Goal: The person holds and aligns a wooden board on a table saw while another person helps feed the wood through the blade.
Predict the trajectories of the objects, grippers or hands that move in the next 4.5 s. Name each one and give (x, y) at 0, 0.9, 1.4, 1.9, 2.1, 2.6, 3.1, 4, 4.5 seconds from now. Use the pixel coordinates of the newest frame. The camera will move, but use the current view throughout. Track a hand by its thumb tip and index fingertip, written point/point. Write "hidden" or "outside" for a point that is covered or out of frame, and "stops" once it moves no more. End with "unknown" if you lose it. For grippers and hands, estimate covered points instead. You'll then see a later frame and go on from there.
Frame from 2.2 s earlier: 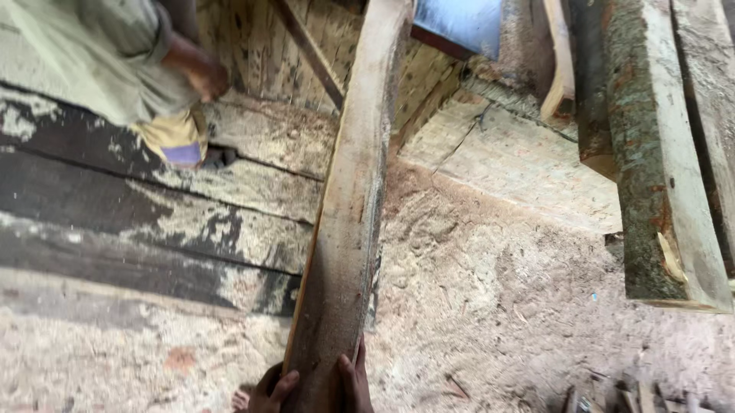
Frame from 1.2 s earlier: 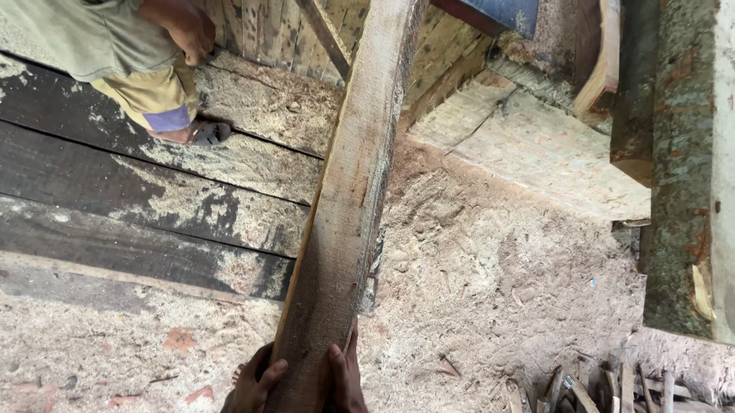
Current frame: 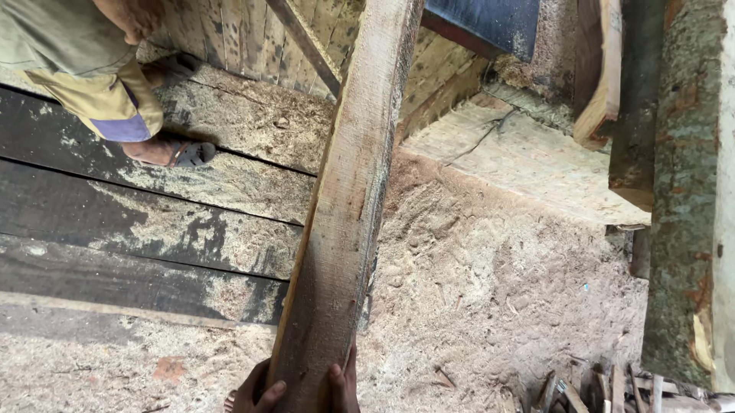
long wooden board: (349, 195) (351, 187) (349, 177) (353, 171) (352, 163) (360, 119) (366, 80) (367, 104) (370, 71)
left hand: (282, 382)/(274, 358) (284, 366)/(272, 343) (283, 359)/(276, 340) (285, 351)/(273, 334) (286, 341)/(271, 323) (294, 280)/(285, 272) (305, 218)/(298, 213) (305, 274)/(291, 262) (310, 230)/(294, 228)
right hand: (329, 364)/(345, 328) (332, 342)/(353, 317) (336, 340)/(349, 312) (337, 329)/(356, 304) (336, 317)/(356, 296) (342, 258)/(358, 243) (358, 202)/(364, 195) (349, 246)/(364, 234) (355, 169)/(373, 174)

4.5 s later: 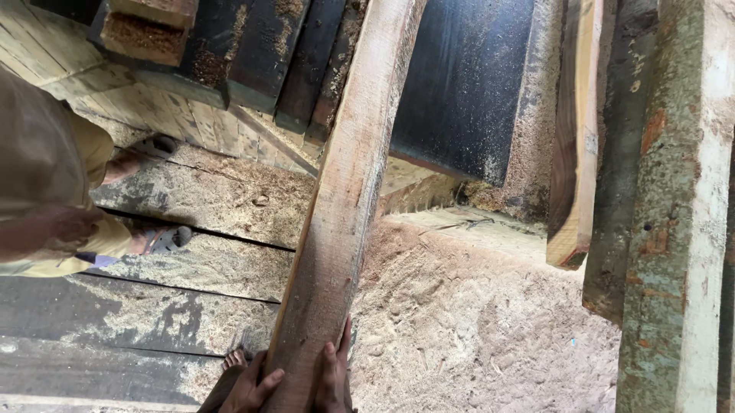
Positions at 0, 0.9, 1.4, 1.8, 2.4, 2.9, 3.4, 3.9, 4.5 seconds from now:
long wooden board: (348, 189) (355, 143) (351, 164) (360, 133) (362, 117) (371, 102) (382, 88) (385, 49) hidden
left hand: (283, 370)/(268, 349) (301, 295)/(291, 271) (294, 289)/(293, 276) (267, 282)/(298, 276) (277, 234)/(299, 227) (277, 306)/(269, 301) (268, 338)/(257, 324) (251, 332)/(247, 325) (222, 290)/(211, 283)
right hand: (327, 340)/(349, 314) (348, 267)/(365, 246) (344, 279)/(361, 258) (348, 275)/(356, 251) (362, 222)/(365, 205) (387, 178)/(387, 165) (408, 140)/(408, 129) (422, 91)/(423, 84) (402, 217)/(397, 216)

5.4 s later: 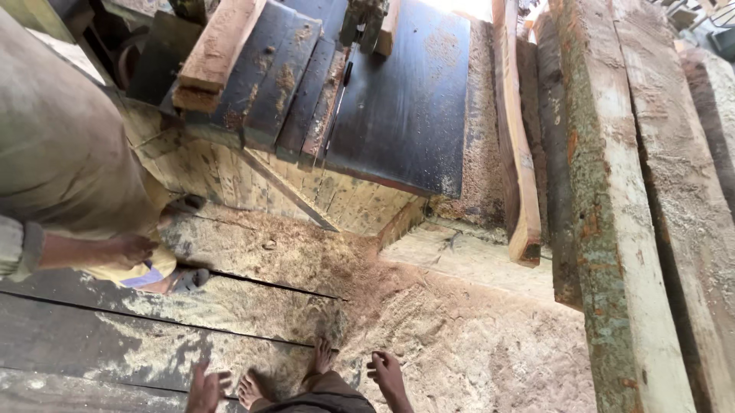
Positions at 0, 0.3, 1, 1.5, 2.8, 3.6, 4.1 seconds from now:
long wooden board: (389, 25) (389, 25) (329, 239) outside outside outside outside
left hand: (218, 365)/(210, 349) (230, 398)/(228, 385) outside/(230, 408) outside outside outside outside
right hand: (371, 348)/(368, 346) (369, 341)/(364, 345) (343, 290)/(342, 291) outside outside outside outside

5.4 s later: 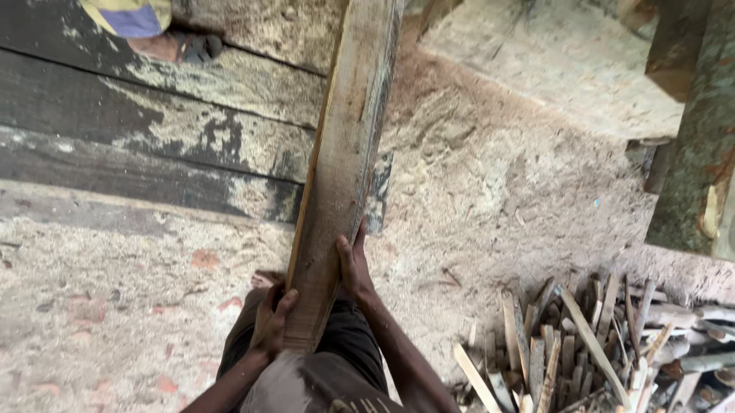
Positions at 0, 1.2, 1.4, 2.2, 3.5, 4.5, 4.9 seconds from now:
long wooden board: (345, 149) (347, 132) (344, 129) (344, 114) (348, 58) (358, 74) (354, 62)
left hand: (293, 290)/(293, 278) (293, 272)/(288, 263) (293, 270)/(289, 262) (299, 259)/(286, 252) (297, 199)/(290, 200) (317, 224)/(313, 225) (315, 209)/(303, 207)
right hand: (342, 237)/(367, 213) (341, 221)/(367, 197) (342, 215)/(366, 193) (339, 201)/(364, 181) (343, 148)/(367, 137) (344, 184)/(354, 184) (335, 168)/(356, 160)

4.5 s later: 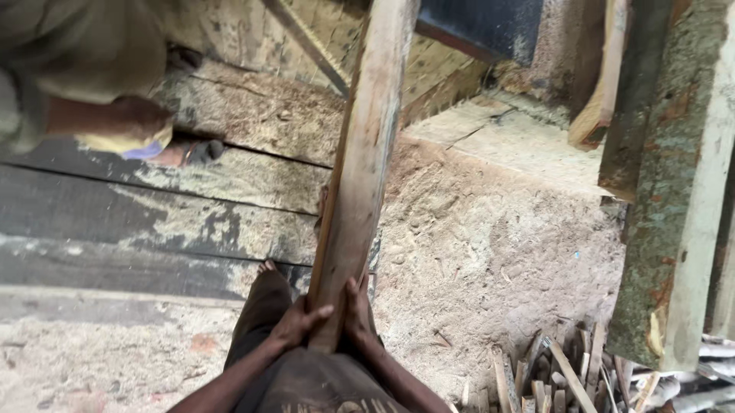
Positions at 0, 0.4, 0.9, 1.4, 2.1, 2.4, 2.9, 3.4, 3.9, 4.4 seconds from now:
long wooden board: (363, 161) (360, 149) (362, 139) (365, 126) (369, 98) (372, 68) (377, 46) (379, 56) (383, 38) outside
left hand: (327, 306)/(320, 294) (325, 293)/(311, 278) (324, 278)/(311, 265) (326, 261)/(315, 253) (330, 222)/(319, 219) (334, 187)/(325, 187) (336, 155)/(326, 159) (330, 158)/(330, 160) (344, 157)/(335, 165) (351, 112)/(350, 127)
right hand: (353, 277)/(359, 261) (345, 265)/(361, 241) (347, 250)/(362, 231) (351, 233)/(369, 218) (355, 193)/(369, 187) (360, 161)/(373, 157) (362, 127)/(381, 128) (366, 141)/(382, 135) (375, 142)/(385, 137) (387, 96)/(393, 93)

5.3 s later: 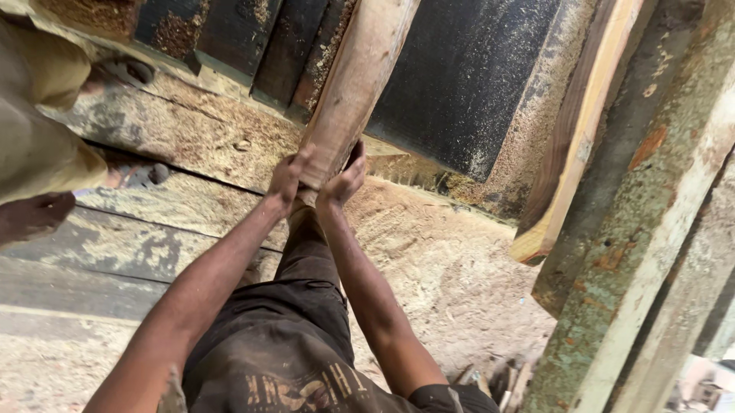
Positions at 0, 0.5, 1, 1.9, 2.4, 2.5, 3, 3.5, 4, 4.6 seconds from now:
long wooden board: (356, 86) (366, 74) (368, 54) outside outside outside outside outside outside (373, 126)
left hand: (311, 151)/(314, 157) (256, 236)/(242, 229) (226, 269)/(220, 256) (216, 285)/(209, 272) (192, 264)/(183, 250) (194, 263)/(184, 248) (218, 283)/(206, 267) (217, 284)/(208, 272) (202, 282)/(190, 266) (239, 305)/(226, 270)
right hand: (362, 158)/(361, 140) (384, 119)/(385, 105) (405, 84)/(407, 70) (428, 142)/(418, 131) (373, 281)/(363, 281) (372, 275)/(364, 273) (375, 239)/(366, 234) (362, 258)/(358, 253) (363, 165)/(346, 170) (335, 267)/(347, 239)

